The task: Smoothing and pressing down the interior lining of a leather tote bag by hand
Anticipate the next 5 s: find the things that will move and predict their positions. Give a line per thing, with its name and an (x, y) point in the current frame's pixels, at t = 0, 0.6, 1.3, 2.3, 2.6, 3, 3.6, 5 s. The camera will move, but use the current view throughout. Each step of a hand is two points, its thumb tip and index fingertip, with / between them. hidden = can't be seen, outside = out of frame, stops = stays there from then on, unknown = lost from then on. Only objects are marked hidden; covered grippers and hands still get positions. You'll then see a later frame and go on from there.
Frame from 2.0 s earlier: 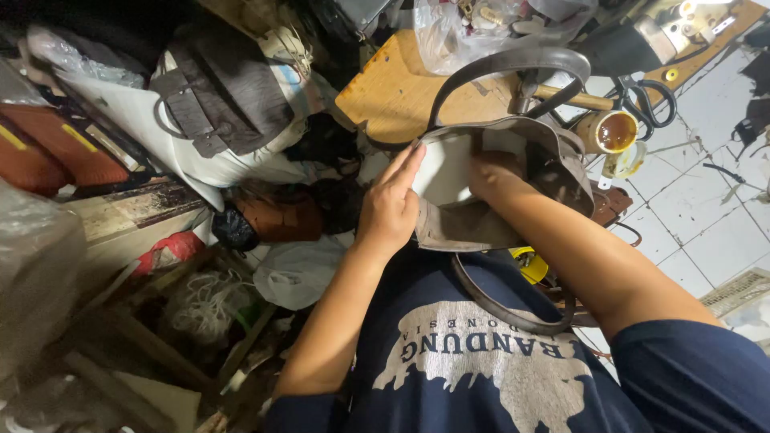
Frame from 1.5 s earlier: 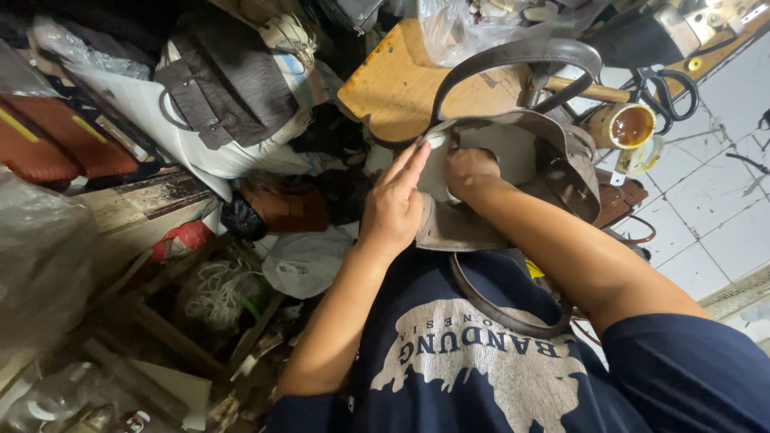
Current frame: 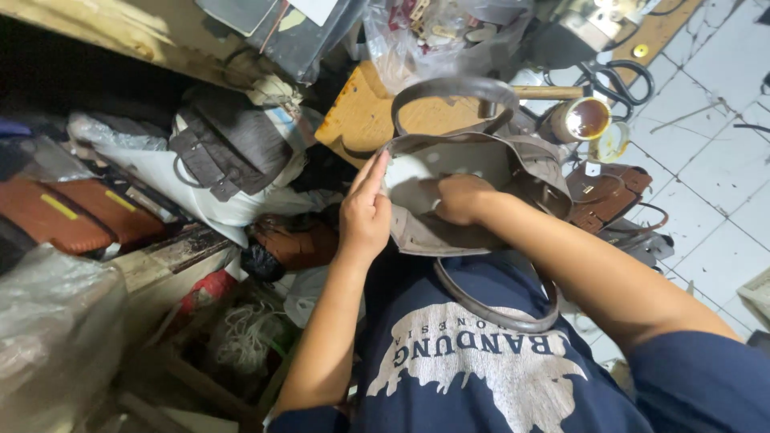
grey-brown leather tote bag: (472, 192) (473, 195) (470, 197) (462, 189) (461, 186) (461, 188) (464, 194) (461, 204)
left hand: (375, 192)/(386, 153) (391, 216)/(368, 180) (398, 239)/(355, 203) (383, 214)/(370, 187) (386, 213)/(376, 185) (390, 215)/(379, 187) (420, 251)/(384, 225) (391, 248)/(373, 228)
right hand: (440, 205)/(446, 203) (578, 161)/(598, 125) (577, 165)/(598, 139) (443, 177)/(446, 167) (442, 185)/(442, 177) (421, 184)/(427, 185) (411, 191)/(420, 190) (394, 219)/(386, 193)

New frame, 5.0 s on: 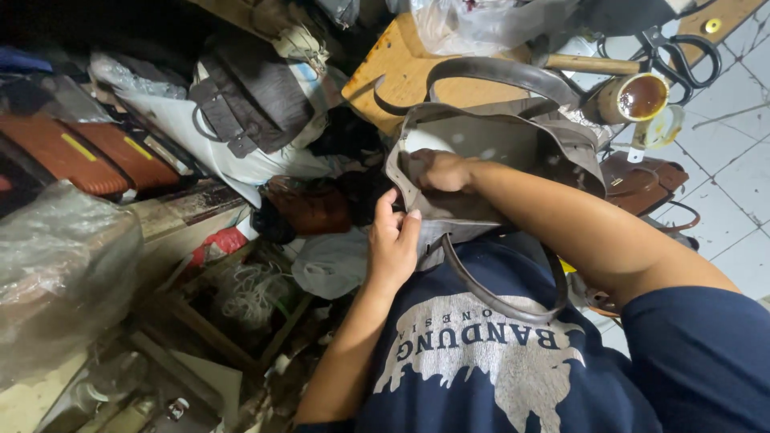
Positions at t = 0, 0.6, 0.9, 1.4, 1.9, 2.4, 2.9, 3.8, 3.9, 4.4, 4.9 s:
left hand: (414, 214)/(396, 191) (415, 211)/(387, 174) stops
right hand: (417, 185)/(411, 158) (574, 184)/(546, 173) (630, 143)/(657, 102) (618, 134)/(649, 93) (621, 151)/(645, 135) (460, 183)/(436, 145) (446, 161)/(452, 159) (421, 154)/(426, 159) (417, 155)/(421, 159) (422, 157)/(423, 159) (435, 155)/(438, 159)

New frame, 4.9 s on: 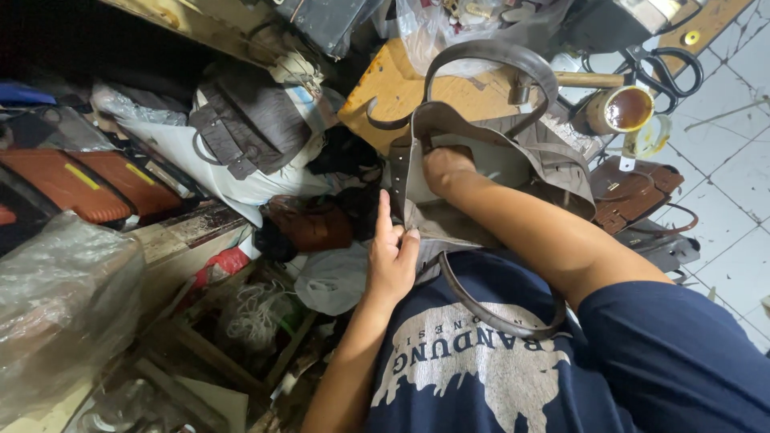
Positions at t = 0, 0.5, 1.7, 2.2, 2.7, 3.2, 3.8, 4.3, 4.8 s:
grey-brown leather tote bag: (487, 178) (483, 180) (521, 204) (527, 215) (528, 212) (525, 211) (524, 202) stops
left hand: (411, 236)/(382, 195) (411, 232)/(380, 191) (408, 204)/(384, 158) (448, 251)/(444, 197) (447, 250)/(458, 238) (446, 250)/(455, 239) (448, 242)/(428, 200) (439, 234)/(441, 200) (441, 239)/(452, 207)
right hand: (432, 170)/(435, 172) (439, 183)/(445, 180) (676, 143)/outside (667, 169)/outside (647, 145)/(652, 138) (598, 140)/(617, 107) (613, 153)/(629, 119) outside (460, 185)/(458, 156)

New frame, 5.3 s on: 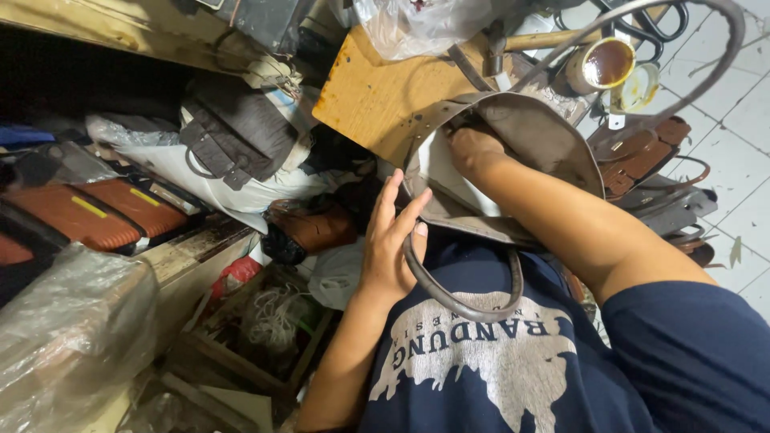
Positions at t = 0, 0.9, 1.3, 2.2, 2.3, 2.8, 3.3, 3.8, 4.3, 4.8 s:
grey-brown leather tote bag: (503, 168) (500, 174) (497, 177) (511, 184) (513, 185) (517, 186) (529, 193) (509, 160) (509, 162) (499, 159)
left hand: (420, 225)/(430, 191) (420, 221)/(429, 188) (421, 223)/(427, 190) (430, 227)/(436, 194) (430, 226)/(433, 194) (433, 226)/(443, 198) (434, 223)/(449, 194) (397, 201)/(398, 173) (400, 205)/(401, 180) (400, 196)/(379, 160)
right hand: (461, 154)/(465, 153) (439, 165)/(447, 171) (438, 164)/(441, 171) (438, 166)/(440, 168) (436, 167)/(440, 170) (470, 167)/(462, 134) (667, 101)/outside outside (580, 105)/(605, 58) (593, 120)/(614, 78)

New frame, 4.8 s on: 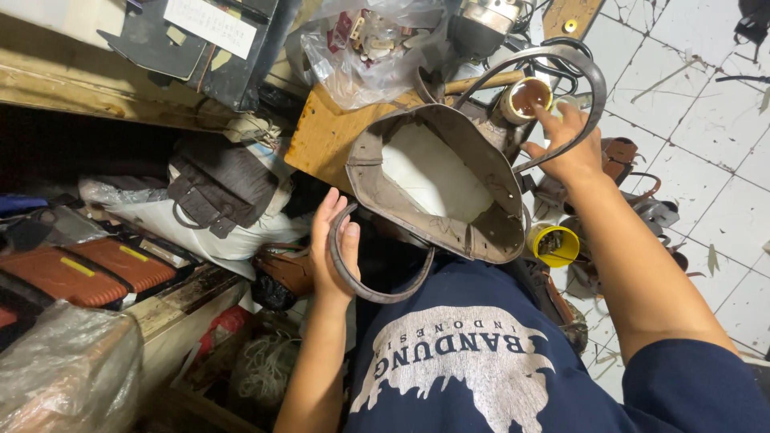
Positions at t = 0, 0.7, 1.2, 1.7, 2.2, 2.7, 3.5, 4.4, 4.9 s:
grey-brown leather tote bag: (436, 184) (437, 178) (443, 176) (444, 171) (446, 172) (448, 176) (447, 176) (446, 183) (444, 185)
left hand: (352, 223)/(333, 193) (354, 215)/(357, 198) (355, 214)/(361, 202) (355, 212)/(360, 202) (357, 209)/(362, 200) (357, 211)/(361, 200) (352, 213)/(356, 203) stops
right hand: (527, 146)/(537, 110) (476, 221)/(475, 190) (412, 176)/(390, 151) (399, 174)/(392, 148) (395, 176)/(392, 170) (392, 179)/(392, 176) (405, 162)/(407, 163) (628, 117)/(629, 87) (519, 126)/(531, 100)

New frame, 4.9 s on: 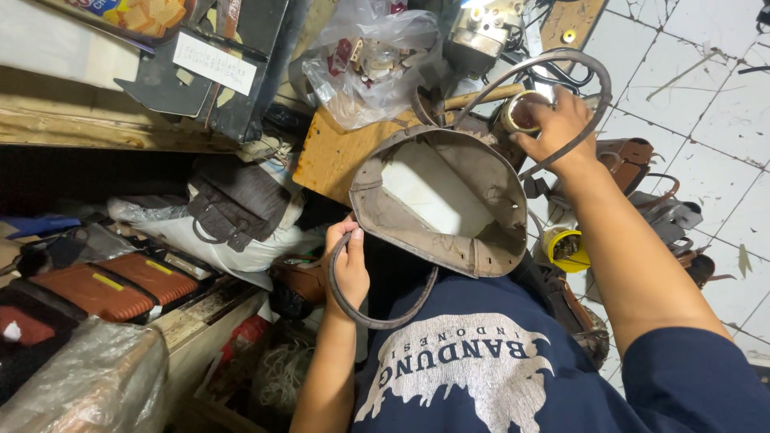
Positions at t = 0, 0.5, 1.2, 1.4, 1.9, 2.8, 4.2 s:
left hand: (355, 227)/(355, 227) (353, 227)/(353, 224) (355, 224)/(356, 221) (356, 225)/(357, 223) (356, 224)/(357, 222) (353, 223)/(355, 221) (335, 247)/(336, 227)
right hand: (516, 137)/(528, 110) (530, 157)/(543, 134) (423, 199)/(417, 192) (396, 191)/(400, 186) (400, 194)/(384, 181) (405, 197)/(391, 190) (561, 146)/(594, 76)

